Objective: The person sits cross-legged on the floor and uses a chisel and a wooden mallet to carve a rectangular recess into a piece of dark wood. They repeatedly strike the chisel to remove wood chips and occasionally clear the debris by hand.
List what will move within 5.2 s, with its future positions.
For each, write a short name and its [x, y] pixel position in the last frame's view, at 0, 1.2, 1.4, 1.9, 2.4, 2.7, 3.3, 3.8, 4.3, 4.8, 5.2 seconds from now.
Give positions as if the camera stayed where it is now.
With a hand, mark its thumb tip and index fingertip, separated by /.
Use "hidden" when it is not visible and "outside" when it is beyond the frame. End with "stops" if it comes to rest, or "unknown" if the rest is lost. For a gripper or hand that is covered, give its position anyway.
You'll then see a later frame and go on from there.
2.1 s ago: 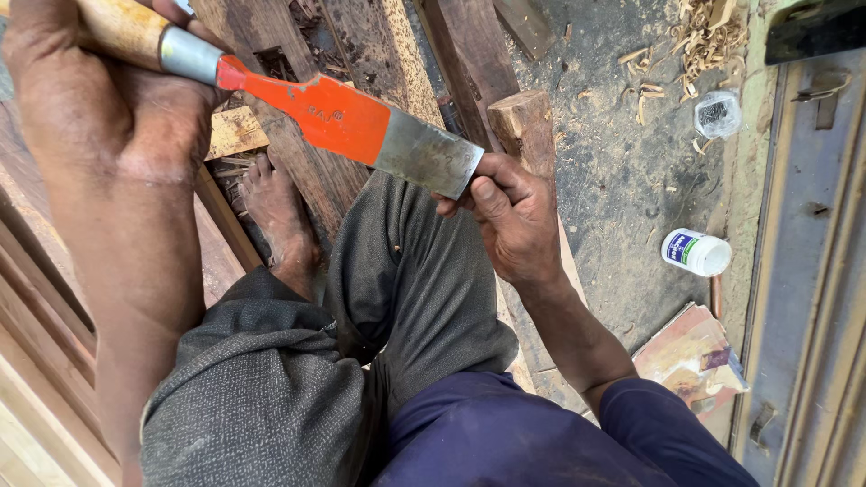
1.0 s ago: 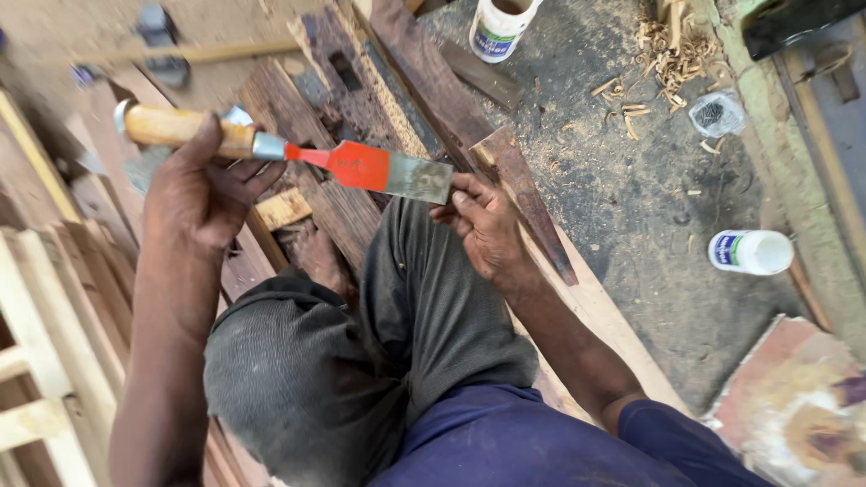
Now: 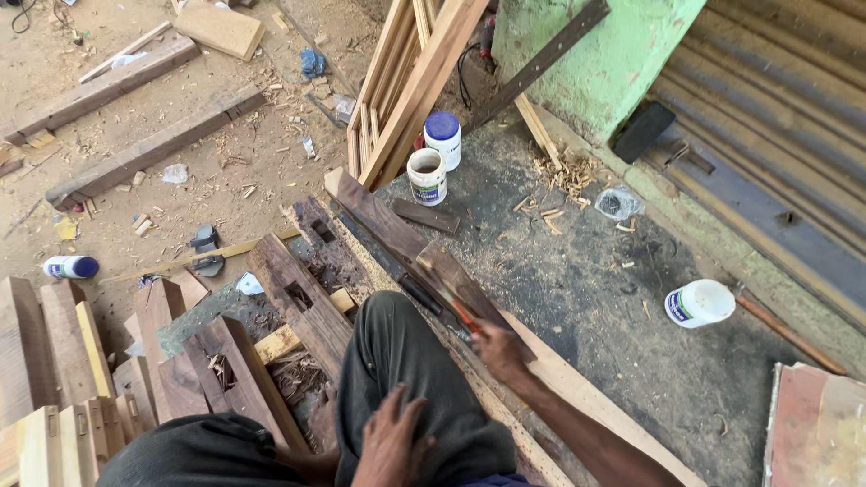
wide orange chisel with wooden handle: [474, 325] [574, 368] [574, 356] [572, 347] [576, 332] [589, 332] [598, 269] [510, 246] [427, 292] [444, 263] [519, 213]
dark flat sharpening stone: [426, 216] [426, 216] [426, 216] [429, 203] [403, 188] [331, 230] [237, 344] [256, 343] [263, 351] [269, 355] [270, 340]
left hand: [429, 439]/[418, 393] [476, 236]/[475, 229] [455, 232]/[458, 223] [454, 225]/[460, 214] [403, 203]/[384, 186] [337, 246]/[312, 222] [277, 364]/[262, 349] [298, 357]/[259, 362] [293, 369]/[286, 377] [294, 377]/[279, 381] [293, 361]/[279, 367]
right hand: [474, 333]/[470, 327] [565, 365]/[576, 356] [565, 356]/[576, 345] [563, 344]/[575, 332] [568, 331]/[578, 323] [581, 327]/[589, 322] [586, 266]/[602, 263] [503, 248]/[510, 244] [422, 297]/[429, 287] [438, 269]/[442, 260] [516, 216]/[517, 206]

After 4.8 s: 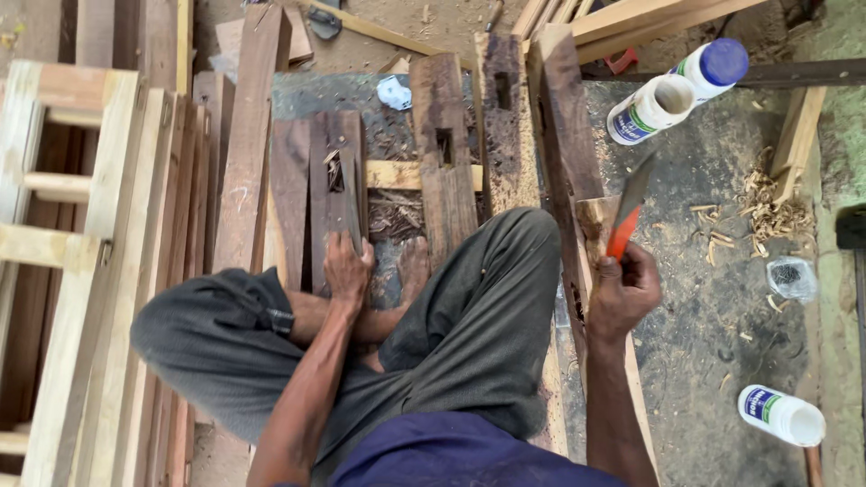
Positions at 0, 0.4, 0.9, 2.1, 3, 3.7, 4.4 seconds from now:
wide orange chisel with wooden handle: [616, 249] [720, 241] [741, 141] [662, 191] [422, 247] [402, 234] [402, 232]
dark flat sharpening stone: [352, 203] [357, 186] [376, 172] stops
left hand: [363, 239]/[348, 233] [366, 220]/[350, 217] [348, 206]/[314, 199] [332, 203]/[324, 195] [397, 220]/[408, 216] [375, 212]/[383, 209] [376, 210]/[384, 207]
right hand: [605, 251]/[615, 243] [713, 243]/[724, 232] [749, 135]/[745, 149] [655, 193]/[660, 183] [424, 258]/[429, 236] [443, 270]/[456, 246] [442, 273]/[455, 250]

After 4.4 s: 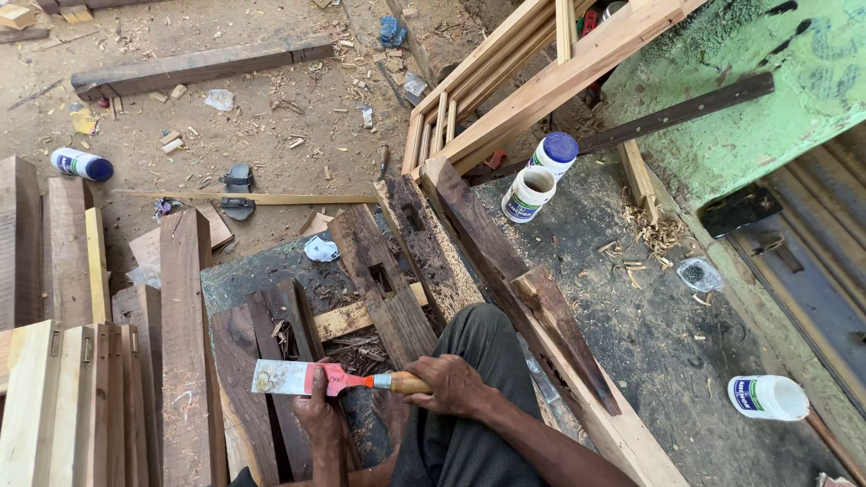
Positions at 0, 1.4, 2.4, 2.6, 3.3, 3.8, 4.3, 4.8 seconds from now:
wide orange chisel with wooden handle: [352, 380] [353, 379] [354, 372] [360, 375] [372, 362] [392, 308] [381, 332] [386, 325]
left hand: [318, 369]/[325, 363] [321, 369]/[325, 362] [320, 366]/[325, 358] [325, 368]/[331, 362] [325, 352]/[344, 345] [349, 348]/[342, 342] [388, 335]/[363, 328] [391, 333]/[368, 320]
right hand: [407, 404]/[410, 375] [406, 402]/[407, 372] [409, 394]/[412, 367] [412, 396]/[413, 370] [405, 384]/[397, 352] [420, 321]/[412, 303] [419, 340]/[404, 320] [427, 303]/[415, 288]

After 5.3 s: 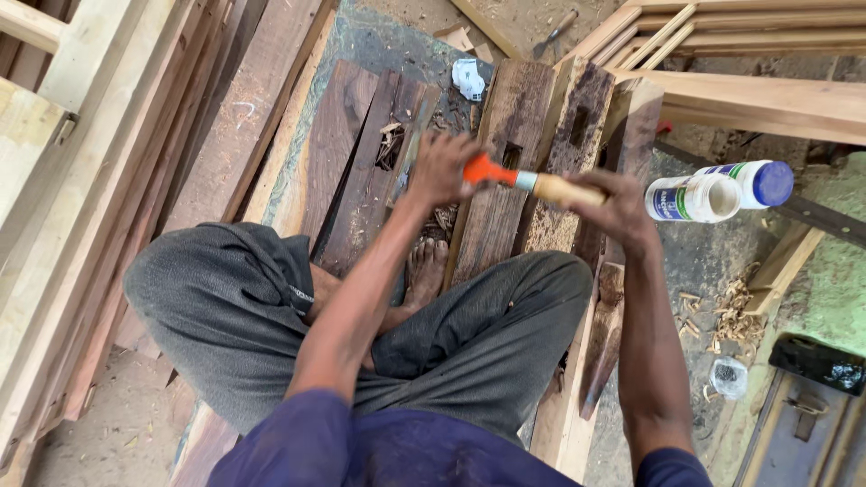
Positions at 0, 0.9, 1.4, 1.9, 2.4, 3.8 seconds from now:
wide orange chisel with wooden handle: [501, 174] [511, 146] [504, 152] [505, 155] [504, 163] [502, 208]
left hand: [495, 192]/[480, 155] [506, 170]/[490, 132] [498, 168]/[484, 141] [498, 172]/[483, 131] [496, 177]/[480, 146] [488, 197]/[480, 180]
right hand: [564, 204]/[567, 182] [578, 183]/[579, 164] [572, 185]/[573, 166] [577, 188]/[579, 167] [574, 193]/[576, 174] [580, 223]/[577, 197]

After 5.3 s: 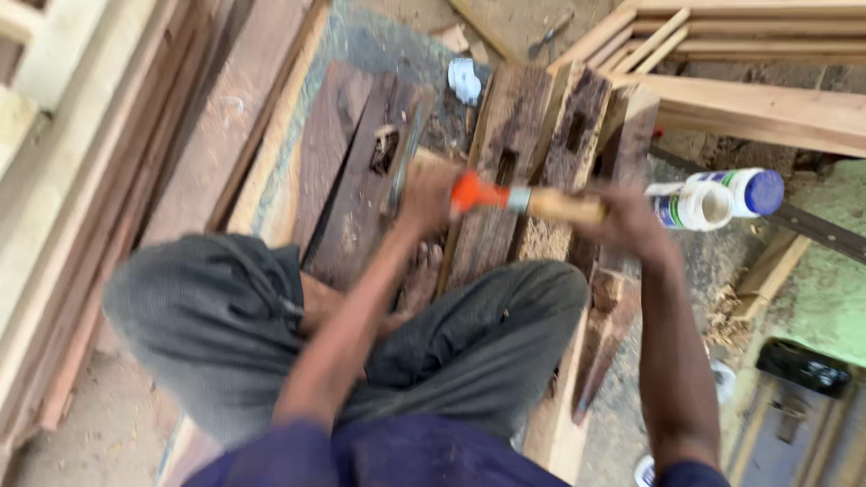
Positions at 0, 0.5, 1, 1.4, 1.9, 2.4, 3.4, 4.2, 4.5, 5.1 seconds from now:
wide orange chisel with wooden handle: [492, 196] [500, 167] [502, 144] [500, 130] [502, 142] [499, 163] [488, 197] [501, 138] [486, 189] [498, 156]
left hand: [483, 194]/[464, 166] [484, 175]/[472, 151] [494, 159]/[475, 131] [491, 147]/[470, 126] [482, 155]/[468, 135] [476, 165]/[470, 147] [464, 190]/[461, 172] [485, 144]/[474, 128] [471, 186]/[457, 170] [488, 162]/[467, 136]
right hand: [567, 211]/[562, 193] [573, 197]/[570, 176] [569, 178]/[570, 156] [570, 168]/[571, 140] [576, 180]/[574, 154] [574, 189]/[572, 173] [565, 216]/[561, 195] [573, 170]/[574, 143] [566, 207]/[564, 185] [574, 182]/[572, 163]

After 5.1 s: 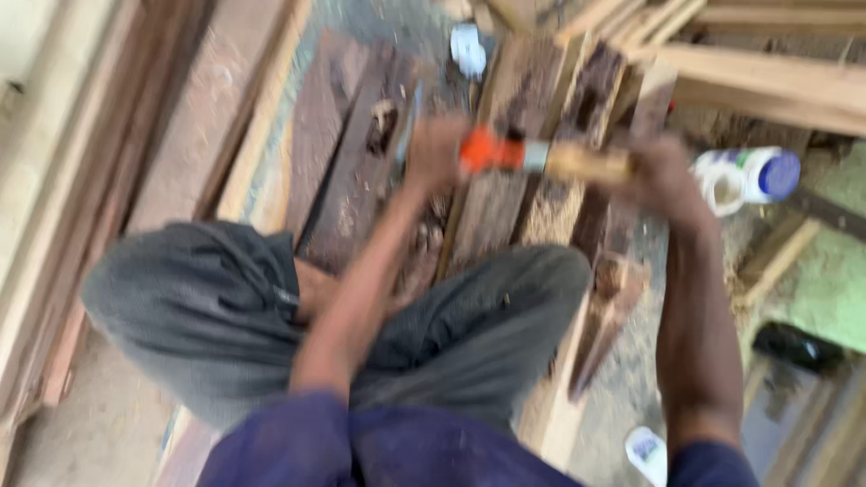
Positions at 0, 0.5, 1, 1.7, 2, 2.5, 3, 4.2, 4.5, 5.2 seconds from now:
wide orange chisel with wooden handle: [506, 153] [500, 178] [487, 189] [515, 102] [496, 204] [489, 199] [500, 151] [482, 207] [506, 121] [486, 189]
left hand: [495, 158]/[474, 132] [491, 186]/[470, 153] [486, 192]/[459, 162] [495, 124]/[480, 102] [484, 197]/[472, 178] [483, 198]/[462, 174] [484, 167]/[467, 141] [471, 204]/[457, 182] [501, 135]/[477, 108] [476, 181]/[463, 167]
right hand: [586, 180]/[585, 160] [582, 200]/[580, 172] [575, 206]/[576, 181] [588, 157]/[594, 127] [577, 227]/[570, 201] [565, 218]/[559, 194] [590, 206]/[590, 168] [564, 226]/[556, 203] [578, 152]/[581, 129] [566, 202]/[564, 181]

